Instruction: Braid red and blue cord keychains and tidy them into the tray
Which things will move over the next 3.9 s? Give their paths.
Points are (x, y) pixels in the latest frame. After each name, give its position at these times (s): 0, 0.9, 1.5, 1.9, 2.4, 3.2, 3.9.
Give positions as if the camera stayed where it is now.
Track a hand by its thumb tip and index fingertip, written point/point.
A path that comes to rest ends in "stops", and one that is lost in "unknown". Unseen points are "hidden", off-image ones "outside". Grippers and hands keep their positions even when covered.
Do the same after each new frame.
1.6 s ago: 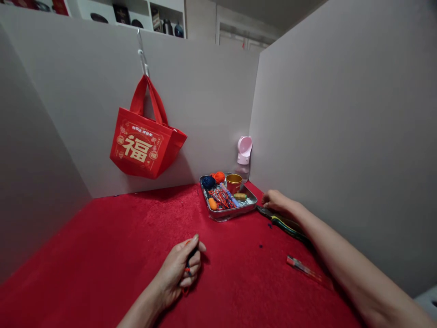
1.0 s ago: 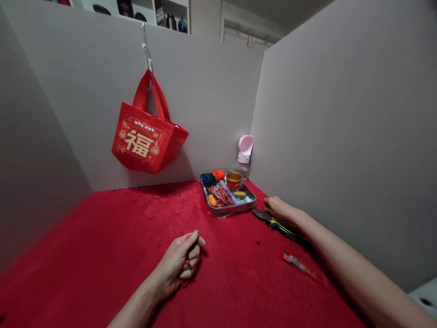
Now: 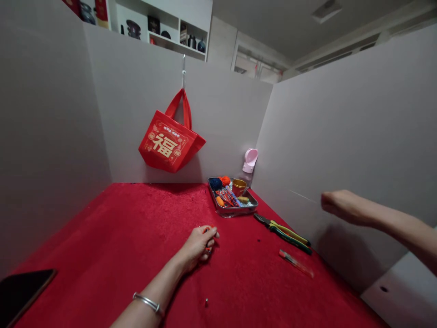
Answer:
bunch of red and blue cord scraps: (207, 242) (207, 242) (207, 242) (207, 241) (208, 241) (210, 240) (192, 229)
thin metal needle: (307, 198) (270, 201) (247, 202) (240, 201) hidden hidden hidden
left hand: (218, 226)/(217, 236) (217, 225)/(216, 236) (217, 226)/(216, 235) (217, 225)/(216, 235) (217, 227)/(217, 235) (217, 231)/(217, 238) (187, 211)/(199, 219)

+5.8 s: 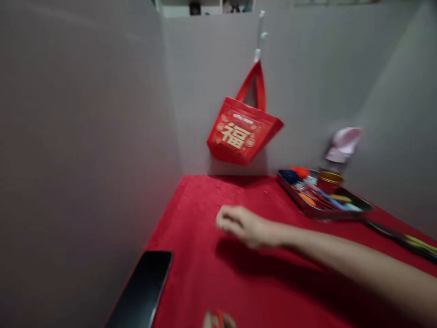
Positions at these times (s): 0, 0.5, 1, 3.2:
bunch of red and blue cord scraps: hidden outside (392, 295) (331, 262)
right hand: (222, 226)/(224, 232) outside outside unknown

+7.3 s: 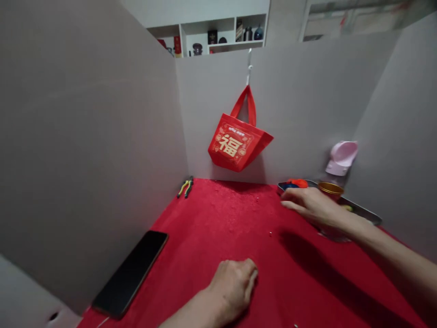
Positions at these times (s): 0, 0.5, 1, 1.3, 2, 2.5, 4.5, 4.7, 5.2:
yellow and green pliers: (186, 187) (181, 184) (238, 199) (336, 225) (334, 257) (304, 254) outside stops
right hand: (286, 203)/(288, 206) (175, 186)/(181, 185) unknown

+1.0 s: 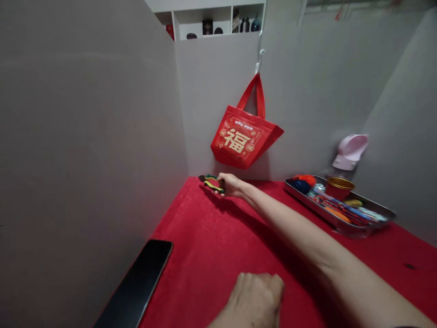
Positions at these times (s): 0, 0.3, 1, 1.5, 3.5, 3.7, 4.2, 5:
yellow and green pliers: (256, 201) (388, 231) (371, 262) (331, 258) outside stops
left hand: (275, 298)/(280, 302) outside/(315, 327) outside outside outside outside (399, 271)/(376, 242) (301, 238)/(308, 243)

